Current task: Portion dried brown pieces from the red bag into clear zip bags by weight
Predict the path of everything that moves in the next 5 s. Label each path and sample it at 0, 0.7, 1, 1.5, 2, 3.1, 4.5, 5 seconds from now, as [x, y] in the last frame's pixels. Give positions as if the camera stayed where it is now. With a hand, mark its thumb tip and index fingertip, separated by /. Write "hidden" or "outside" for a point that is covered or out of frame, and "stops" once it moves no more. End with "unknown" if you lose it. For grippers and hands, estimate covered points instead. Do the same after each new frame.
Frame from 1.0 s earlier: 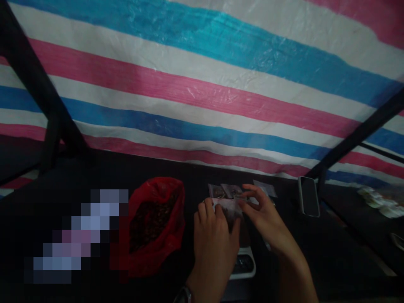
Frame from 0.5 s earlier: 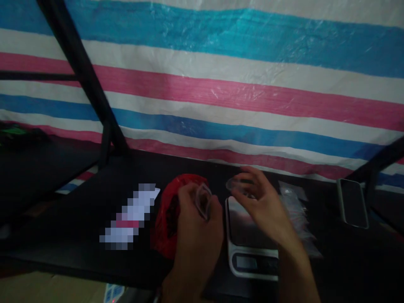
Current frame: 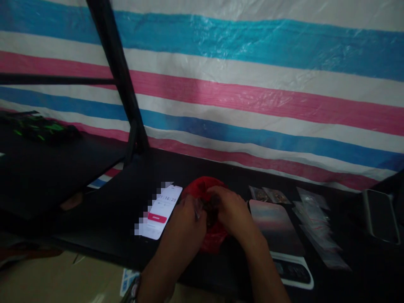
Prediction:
clear zip bag: [217, 201] [197, 199] [207, 200] [195, 189] [236, 195] [291, 221] [259, 208] [213, 214]
small clear plastic scoop cup: [210, 205] [220, 193] [215, 195] [222, 193] hidden hidden [215, 202] [215, 202]
right hand: [222, 208]/[206, 192] [220, 197]/[221, 178] [223, 201]/[201, 186] [221, 200]/[218, 181] [248, 194]/[245, 194] [301, 194]/[292, 194] [261, 191]/[258, 193] [211, 198]/[203, 198]

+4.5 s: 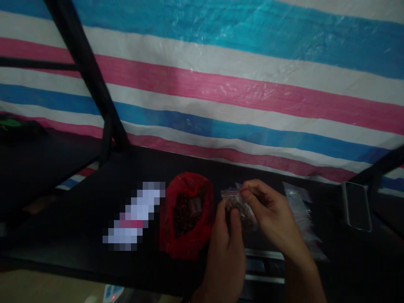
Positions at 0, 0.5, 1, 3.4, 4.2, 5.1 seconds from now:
clear zip bag: [239, 209] [194, 217] [193, 217] [249, 219] [217, 200] [228, 190]
left hand: [233, 207]/[231, 198] [192, 215]/[193, 208] [191, 214]/[190, 208] unknown
right hand: [241, 190]/[239, 193] [189, 199]/[181, 200] [189, 196]/[181, 199] [259, 198]/[256, 202] [226, 187]/[229, 181] [239, 177]/[243, 174]

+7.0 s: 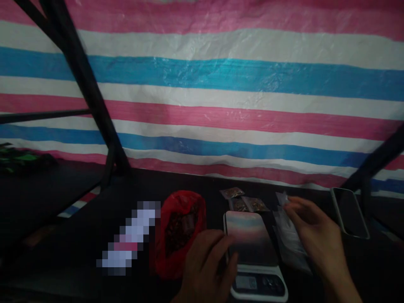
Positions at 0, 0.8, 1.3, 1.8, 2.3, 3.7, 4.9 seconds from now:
clear zip bag: [283, 203] [213, 237] [203, 240] [201, 217] [204, 221] [153, 233] [139, 225]
left hand: [227, 250]/[230, 238] [203, 233]/[214, 220] [213, 235]/[209, 216] [197, 234]/[199, 231] [193, 225]/[196, 234] [162, 227]/[158, 235] [162, 214]/[152, 221]
right hand: [283, 207]/[284, 201] [210, 233]/[211, 203] [200, 232]/[205, 198] [194, 225]/[205, 194] [206, 226]/[207, 201] [186, 228]/[184, 222] [200, 237]/[184, 227]

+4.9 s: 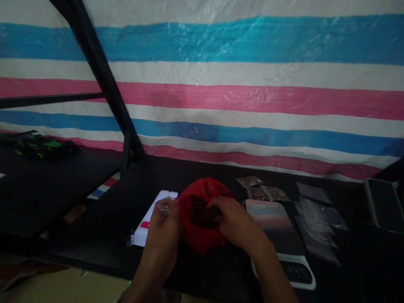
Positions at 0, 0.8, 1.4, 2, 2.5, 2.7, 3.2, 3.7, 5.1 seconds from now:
small clear plastic scoop cup: [213, 214] [203, 216] [216, 197] [204, 205] [195, 198] [211, 190] [214, 209] [213, 212] [208, 204]
clear zip bag: [165, 208] [167, 211] [200, 207] [200, 211] [192, 207] [189, 204] [198, 218] [188, 207] [200, 210]
left hand: [187, 198]/[177, 204] [185, 199]/[176, 202] [199, 205]/[202, 194] [211, 206]/[212, 197] [206, 202]/[206, 193] [200, 197]/[198, 187] [200, 217]/[199, 215] [195, 207]/[194, 201] [203, 209]/[208, 201]
right hand: [222, 222]/[205, 212] [209, 228]/[190, 219] [219, 208]/[210, 193] [218, 202]/[191, 201] [211, 197]/[190, 194] [220, 195]/[207, 184] [226, 216]/[210, 208] [224, 219]/[208, 209] [214, 209]/[198, 199]

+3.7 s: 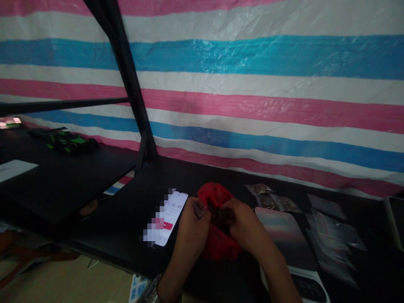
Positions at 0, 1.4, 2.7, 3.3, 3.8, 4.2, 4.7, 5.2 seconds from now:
small clear plastic scoop cup: [223, 216] [220, 208] [224, 221] [223, 208] [218, 208] [226, 209] [227, 205] [226, 205]
clear zip bag: [199, 210] [211, 213] [197, 222] [197, 213] [211, 213] [216, 214] [218, 212] [220, 215]
left hand: [206, 210]/[206, 204] [214, 213]/[219, 205] [201, 230]/[204, 219] [207, 208]/[206, 204] [217, 211]/[218, 203] [217, 213]/[224, 199] [226, 210]/[226, 197] [242, 216]/[232, 193]
right hand: [234, 225]/[217, 213] [225, 213]/[211, 203] [232, 230]/[214, 218] [227, 216]/[220, 204] [230, 217]/[207, 206] [234, 214]/[216, 206] [238, 208]/[216, 199] [240, 210]/[218, 204]

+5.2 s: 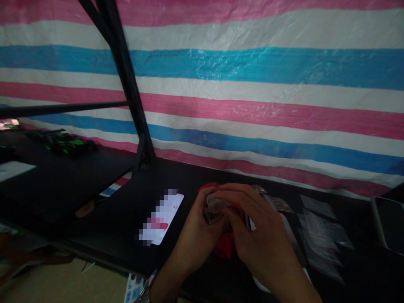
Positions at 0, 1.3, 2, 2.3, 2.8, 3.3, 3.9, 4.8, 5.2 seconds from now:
small clear plastic scoop cup: [217, 203] [234, 204] hidden hidden hidden hidden hidden hidden hidden
clear zip bag: [212, 213] [205, 218] [206, 218] [208, 220] [226, 202] [225, 207] [227, 208] [237, 193] [233, 192]
left hand: [232, 214]/[224, 193] [214, 203]/[201, 177] [214, 197]/[201, 172] [217, 207]/[202, 172] [223, 199]/[220, 190] [222, 195]/[226, 188] [224, 192]/[222, 189] [239, 205]/[228, 188] [229, 195]/[221, 182]
right hand: [229, 207]/[209, 201] [239, 206]/[230, 197] [216, 223]/[216, 222] [215, 226]/[211, 216] [219, 200]/[219, 188] [231, 195]/[225, 194] [240, 193]/[233, 194] [255, 190]/[259, 180] [243, 200]/[240, 192]

